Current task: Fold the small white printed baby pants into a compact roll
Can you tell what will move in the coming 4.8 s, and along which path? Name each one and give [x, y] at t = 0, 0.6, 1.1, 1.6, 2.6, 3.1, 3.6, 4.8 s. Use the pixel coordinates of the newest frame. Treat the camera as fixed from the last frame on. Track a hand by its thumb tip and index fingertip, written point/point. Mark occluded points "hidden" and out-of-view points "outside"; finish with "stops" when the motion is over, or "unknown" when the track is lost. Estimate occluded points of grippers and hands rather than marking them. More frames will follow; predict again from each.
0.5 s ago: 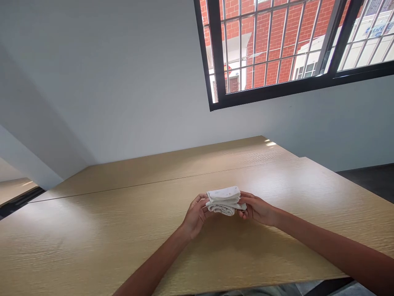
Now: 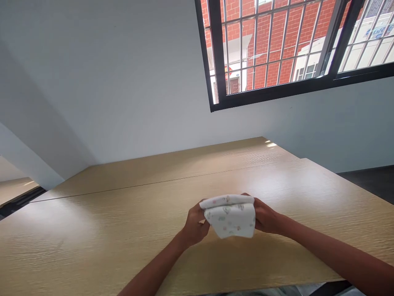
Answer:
white printed baby pants: [230, 215] [227, 205] [225, 199] [225, 198] [225, 205] [225, 201] [225, 199] [238, 254]
left hand: [218, 218]/[220, 217] [215, 210]/[217, 198] [213, 209]/[217, 197] [206, 207]/[200, 211] [211, 200]/[209, 196] [211, 204]/[211, 195] [210, 199]/[207, 201] [220, 237]/[226, 221]
right hand: [243, 215]/[235, 219] [240, 202]/[230, 198] [241, 206]/[229, 199] [245, 205]/[248, 195] [240, 194]/[239, 195] [239, 201]/[234, 190] [241, 192]/[241, 192] [249, 225]/[239, 216]

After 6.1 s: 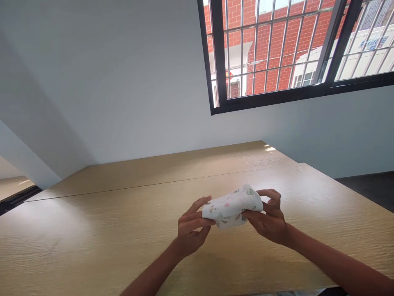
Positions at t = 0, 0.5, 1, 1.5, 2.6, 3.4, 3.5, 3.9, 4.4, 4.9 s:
white printed baby pants: [232, 206] [226, 206] [226, 211] [223, 214] [225, 196] [226, 219] [226, 219] [225, 220] [225, 222] [225, 217]
left hand: [210, 221]/[218, 227] [213, 212]/[213, 201] [212, 219]/[215, 201] [210, 230]/[216, 212] [208, 220]/[219, 219] [206, 221]/[202, 208] [206, 220]/[203, 208] [210, 218]/[210, 203] [216, 220]/[220, 204] [218, 244]/[223, 208]
right hand: [249, 208]/[242, 216] [242, 205]/[233, 200] [237, 205]/[234, 207] [249, 219]/[237, 215] [247, 217]/[237, 220] [251, 227]/[245, 232] [251, 226]/[245, 226] [244, 214]/[237, 198] [241, 218]/[232, 201] [238, 230]/[228, 200]

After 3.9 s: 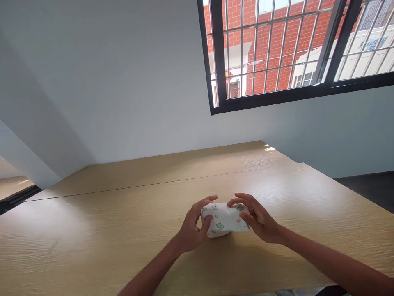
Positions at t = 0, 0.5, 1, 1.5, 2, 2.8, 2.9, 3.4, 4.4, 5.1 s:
white printed baby pants: [224, 220] [224, 222] [224, 217] [225, 213] [227, 226] [240, 193] [246, 184] [236, 198] [240, 218] [238, 217]
left hand: [209, 218]/[209, 203] [215, 219]/[219, 203] [217, 243]/[222, 208] [221, 229]/[219, 208] [220, 224]/[227, 215] [156, 142]/[139, 130] [163, 115]/[157, 93] [207, 192]/[211, 184] [209, 227]/[205, 217] [205, 223]/[201, 222]
right hand: [243, 213]/[236, 198] [240, 217]/[231, 200] [237, 230]/[228, 200] [235, 214]/[228, 212] [236, 220]/[233, 220] unknown

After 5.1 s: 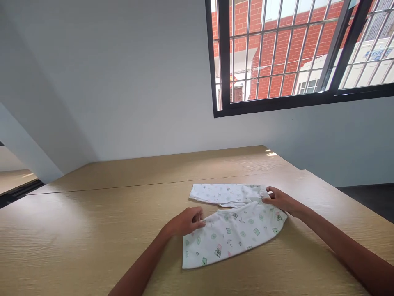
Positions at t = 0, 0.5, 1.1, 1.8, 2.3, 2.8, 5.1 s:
white printed baby pants: [238, 222] [232, 210] [231, 206] [228, 213] [237, 244] [237, 242] [224, 251]
left hand: [204, 226]/[200, 225] [196, 207]/[196, 208] [193, 201]/[194, 202] [185, 200]/[189, 194] [224, 245]/[225, 217] [232, 265]/[224, 209] outside
right hand: [262, 200]/[264, 196] [263, 201]/[261, 185] [264, 195]/[262, 195] [268, 194]/[264, 195] [277, 248]/[265, 245] [224, 223]/[227, 223] outside

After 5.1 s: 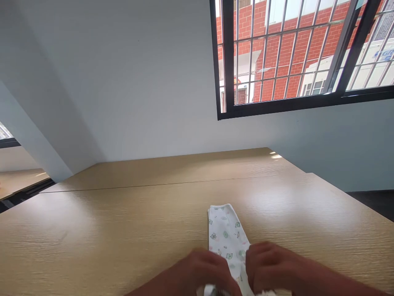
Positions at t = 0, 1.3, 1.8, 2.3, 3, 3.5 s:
white printed baby pants: [229, 251] [232, 240] [230, 239] [228, 235] [227, 241] [227, 250]
left hand: outside [219, 210]/[222, 206] [222, 213]/[222, 208] [222, 214]/[223, 208] [219, 225]/[220, 235] [219, 220]/[220, 228]
right hand: outside [231, 206]/[228, 208] unknown

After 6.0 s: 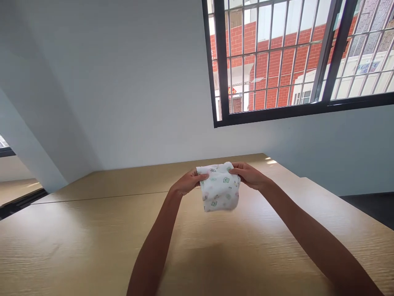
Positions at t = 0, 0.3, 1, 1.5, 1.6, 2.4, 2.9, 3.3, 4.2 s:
white printed baby pants: [219, 187] [218, 176] [219, 183] [231, 209] [237, 223] [220, 168] [223, 171] [220, 178] [220, 184]
left hand: [212, 175]/[212, 176] [207, 164]/[204, 169] [211, 181]/[210, 164] [205, 187]/[208, 186] [210, 214]/[221, 206] [203, 173]/[213, 175] [205, 170]/[215, 173] [208, 170]/[211, 167] [203, 169]/[206, 164]
right hand: [228, 171]/[225, 174] [231, 161]/[228, 163] [232, 179]/[229, 170] [249, 186]/[250, 190] [263, 222]/[257, 217] [230, 172]/[233, 179] [233, 173]/[229, 177] [233, 171]/[225, 170] [239, 168]/[233, 156]

